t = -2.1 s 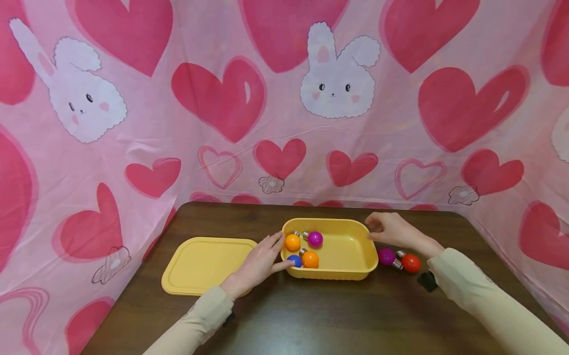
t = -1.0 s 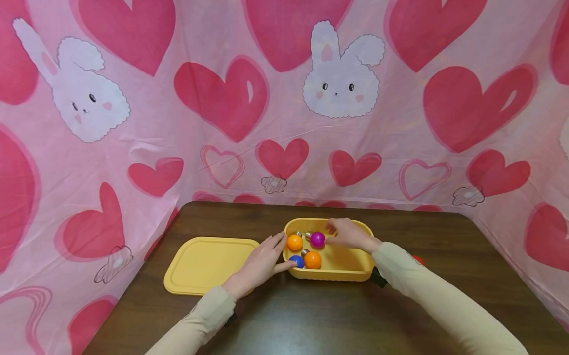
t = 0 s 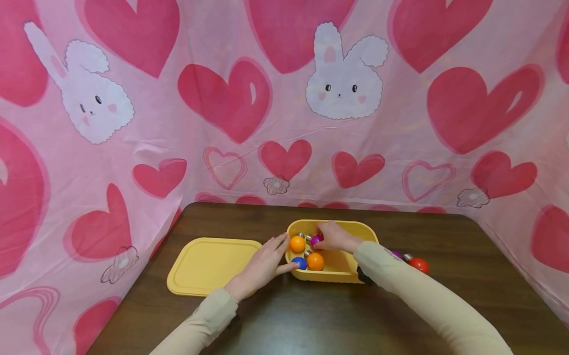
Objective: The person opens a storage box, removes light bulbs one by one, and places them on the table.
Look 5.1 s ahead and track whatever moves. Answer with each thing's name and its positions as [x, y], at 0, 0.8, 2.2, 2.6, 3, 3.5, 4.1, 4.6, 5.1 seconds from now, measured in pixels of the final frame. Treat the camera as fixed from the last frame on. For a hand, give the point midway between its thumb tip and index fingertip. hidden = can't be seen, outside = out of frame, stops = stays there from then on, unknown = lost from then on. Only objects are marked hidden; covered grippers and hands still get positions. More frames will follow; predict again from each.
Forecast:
purple light bulb: [317, 241] [318, 245] [372, 229] [395, 234] [416, 242] [430, 253] [435, 261] stops
right hand: [316, 245] [319, 248] [374, 231] [397, 236] [422, 245] [437, 254] [441, 261] stops

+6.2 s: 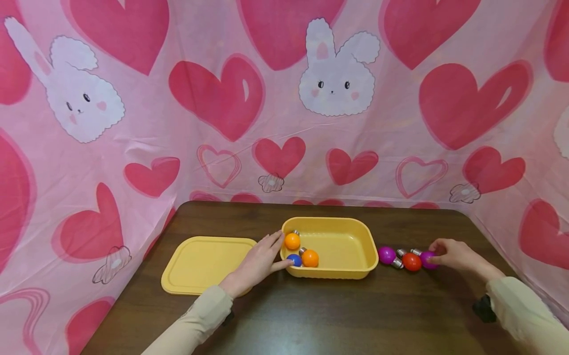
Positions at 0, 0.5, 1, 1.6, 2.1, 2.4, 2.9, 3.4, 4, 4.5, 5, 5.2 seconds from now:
right hand: [435, 259] [435, 258] [436, 254] [437, 252] [433, 255] [432, 256] [431, 255] [432, 254] [420, 244] [390, 239] [358, 246] [347, 250]

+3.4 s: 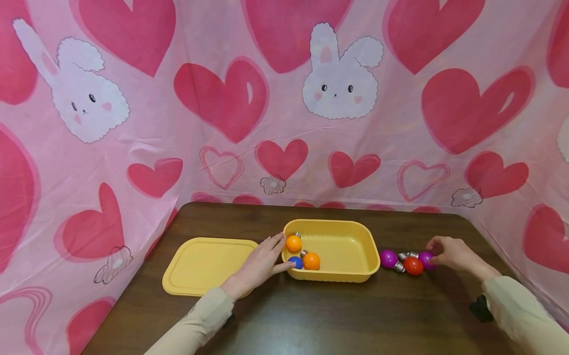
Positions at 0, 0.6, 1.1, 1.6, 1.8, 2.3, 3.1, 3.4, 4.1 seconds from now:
right hand: [434, 258] [422, 248] [392, 243] [359, 250] [349, 253] [327, 259] [310, 263] [307, 264] [319, 260]

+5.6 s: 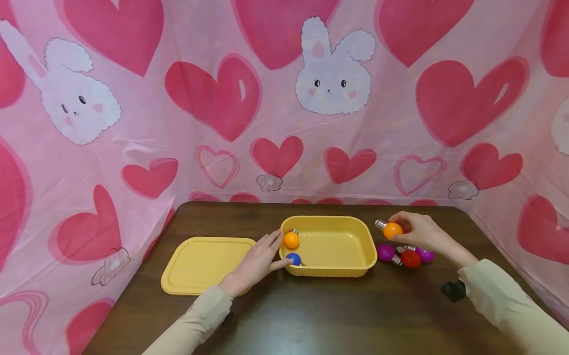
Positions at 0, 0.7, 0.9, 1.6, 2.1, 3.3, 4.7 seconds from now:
orange light bulb: [391, 231] [428, 235] [434, 237] [443, 249] [441, 253] stops
right hand: [392, 234] [432, 237] [438, 239] [449, 250] [447, 256] [447, 241] [376, 237]

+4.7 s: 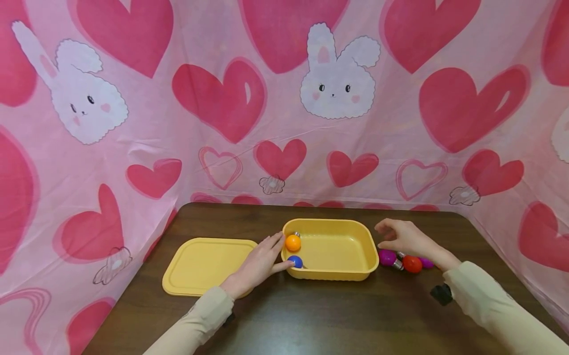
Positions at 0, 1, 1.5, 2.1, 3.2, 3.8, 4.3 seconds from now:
blue light bulb: [296, 261] [296, 261] [296, 261] [295, 261] [316, 244] [358, 230] [396, 226]
right hand: [378, 241] [323, 254] [305, 261] [295, 265] [315, 248] [359, 232] [398, 227]

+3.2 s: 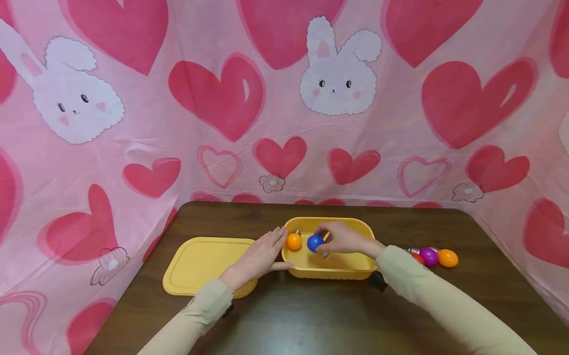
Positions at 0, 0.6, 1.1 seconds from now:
blue light bulb: [317, 244] [359, 229] [399, 225]
right hand: [316, 247] [361, 231] [400, 226]

